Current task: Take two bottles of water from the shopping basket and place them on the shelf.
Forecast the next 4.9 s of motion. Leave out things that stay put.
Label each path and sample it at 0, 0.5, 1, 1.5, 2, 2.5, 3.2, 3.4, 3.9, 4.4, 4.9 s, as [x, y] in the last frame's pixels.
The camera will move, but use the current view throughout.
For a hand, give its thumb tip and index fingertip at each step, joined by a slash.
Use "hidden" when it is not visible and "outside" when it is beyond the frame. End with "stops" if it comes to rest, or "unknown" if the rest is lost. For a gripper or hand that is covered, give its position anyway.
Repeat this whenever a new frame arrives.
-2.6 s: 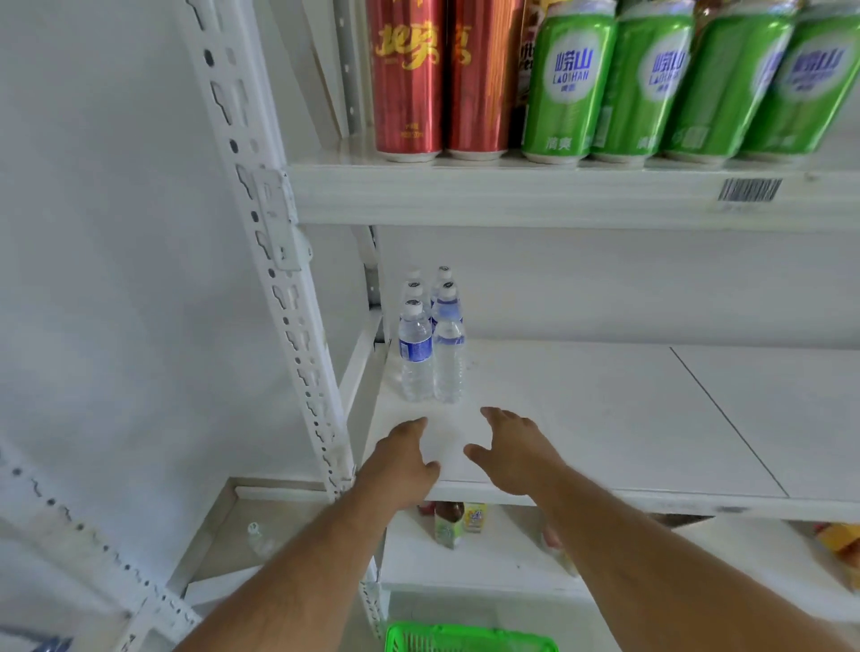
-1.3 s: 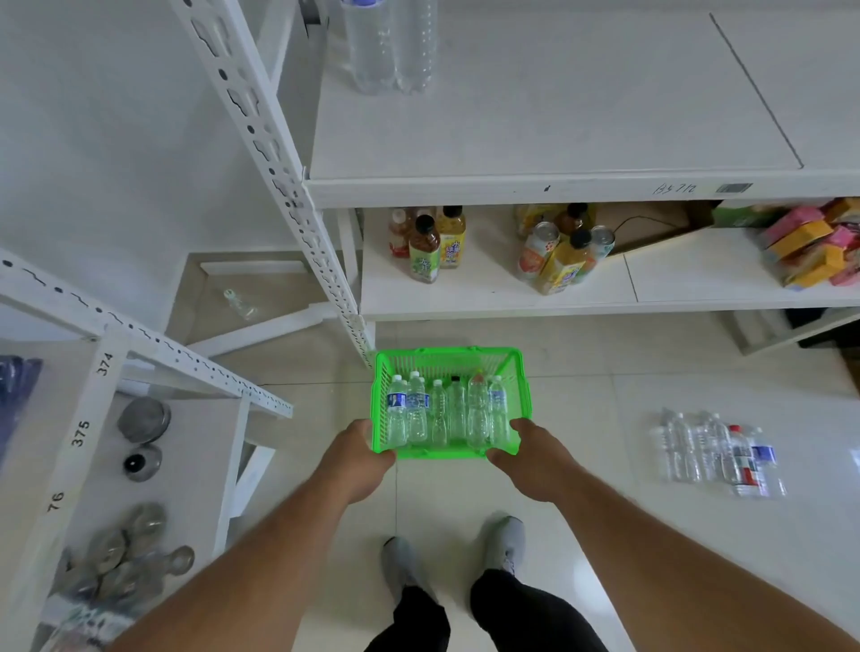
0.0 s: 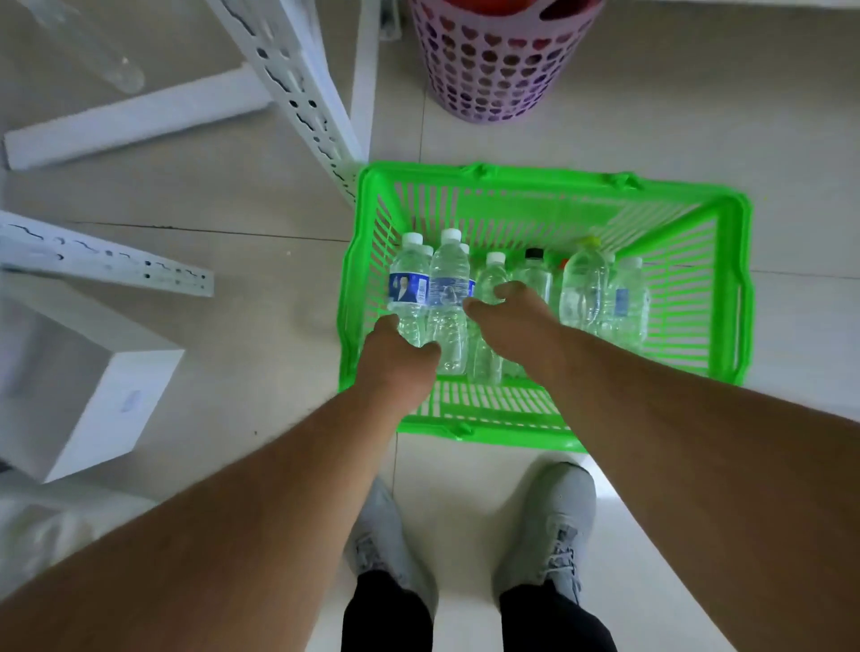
water bottle with blue portrait label: [408, 289] [414, 294] [420, 307] [426, 266] hidden hidden hidden hidden hidden hidden hidden
clear ribbed bottle with white cap: [450, 298] [456, 302] [462, 306] [518, 254] hidden hidden hidden hidden hidden hidden hidden
left hand: [432, 343]/[395, 315] [434, 339]/[409, 327] [449, 333]/[410, 337] [472, 325]/[433, 321] unknown
right hand: [466, 291]/[496, 282] [444, 272]/[461, 283] [431, 274]/[456, 283] [492, 204]/[516, 229] unknown

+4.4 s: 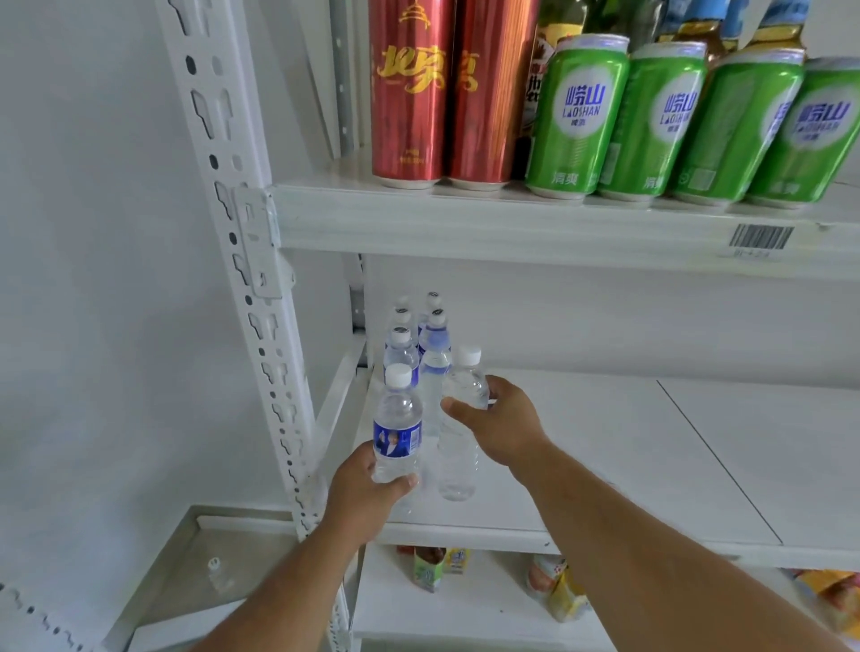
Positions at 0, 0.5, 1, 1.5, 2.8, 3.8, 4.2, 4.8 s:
water bottle with blue portrait label: [398, 437] [398, 423] [397, 420] [395, 415] [387, 387] stops
clear ribbed bottle with white cap: [462, 425] [449, 410] [439, 411] [438, 412] [433, 396] stops
left hand: [417, 477]/[398, 444] [415, 449]/[401, 423] [413, 440]/[397, 411] [403, 446]/[390, 407] outside/[439, 629] outside outside outside
right hand: [445, 398]/[461, 382] [436, 387]/[449, 370] [428, 395]/[441, 372] [432, 409]/[456, 384] outside/[555, 637] outside outside outside

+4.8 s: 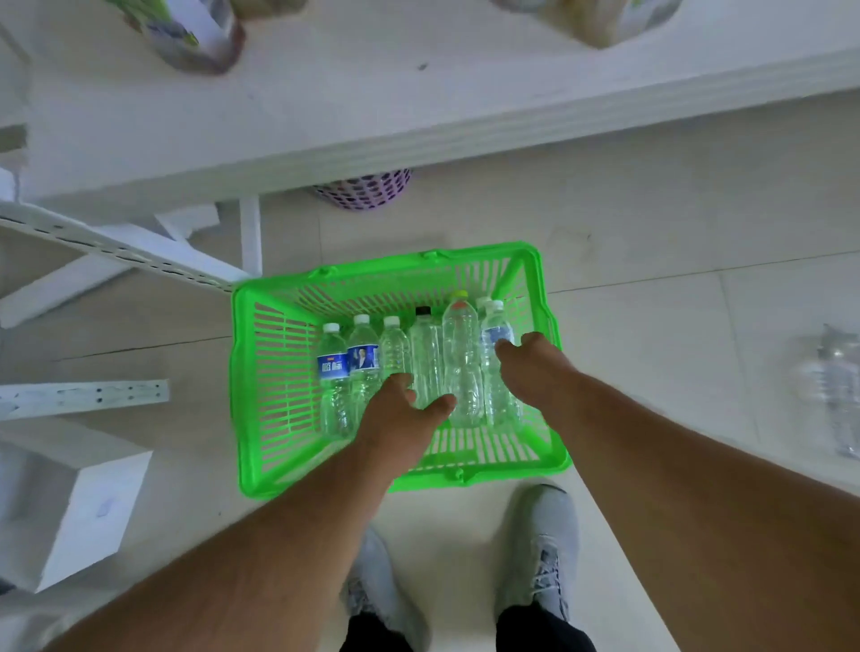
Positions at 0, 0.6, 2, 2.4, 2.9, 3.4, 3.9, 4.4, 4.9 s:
clear bottle with lime green cap: [462, 358] [456, 349] outside hidden hidden hidden hidden hidden hidden
left hand: [451, 394]/[409, 372] [474, 391]/[440, 377] outside/[25, 574] unknown
right hand: [503, 344]/[512, 354] [482, 358]/[504, 344] unknown

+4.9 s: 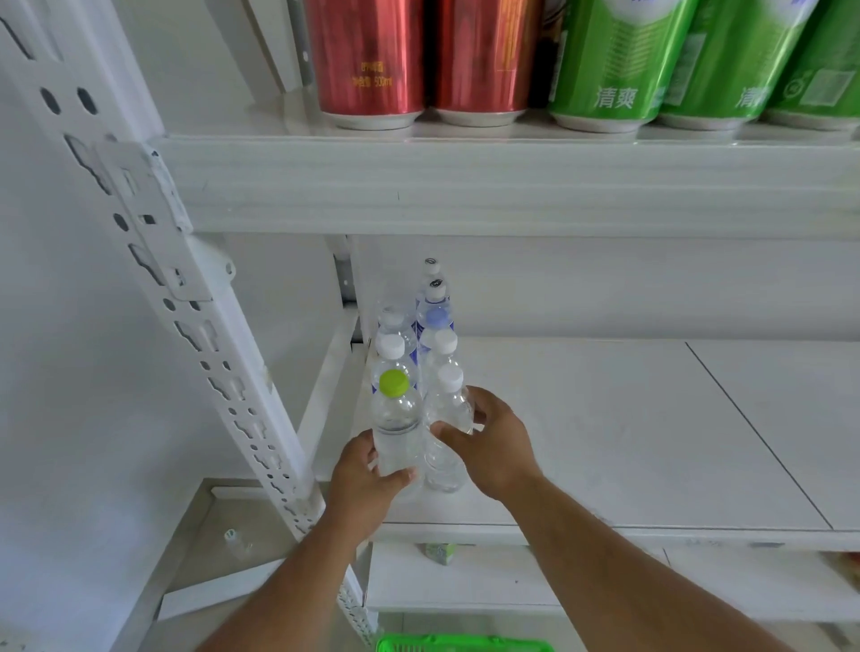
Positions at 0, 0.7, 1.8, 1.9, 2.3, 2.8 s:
clear ribbed bottle with white cap: [447, 429] [447, 434] [456, 446] stops
left hand: [413, 474]/[394, 435] [404, 479]/[390, 438] [440, 583]/[403, 514] [464, 628]/[424, 550] outside outside
right hand: [434, 426]/[448, 398] [438, 450]/[454, 419] [514, 587]/[529, 518] [546, 636]/[555, 563] outside outside

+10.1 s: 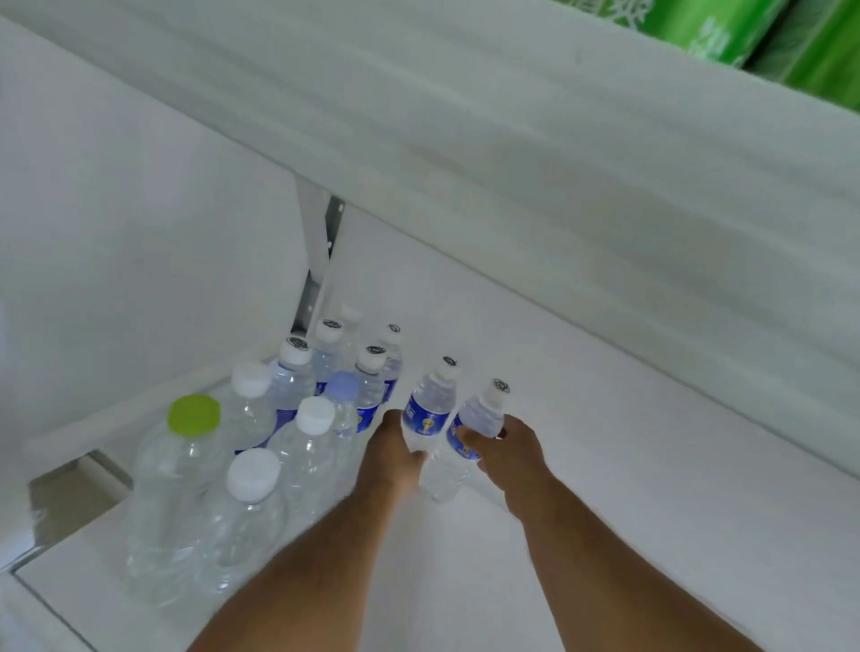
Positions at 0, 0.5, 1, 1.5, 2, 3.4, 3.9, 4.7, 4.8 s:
left hand: [424, 451]/[410, 422] [417, 455]/[398, 417] [409, 579]/[403, 501] outside unknown
right hand: [461, 430]/[468, 423] [452, 442]/[464, 445] [437, 541]/[474, 510] outside unknown

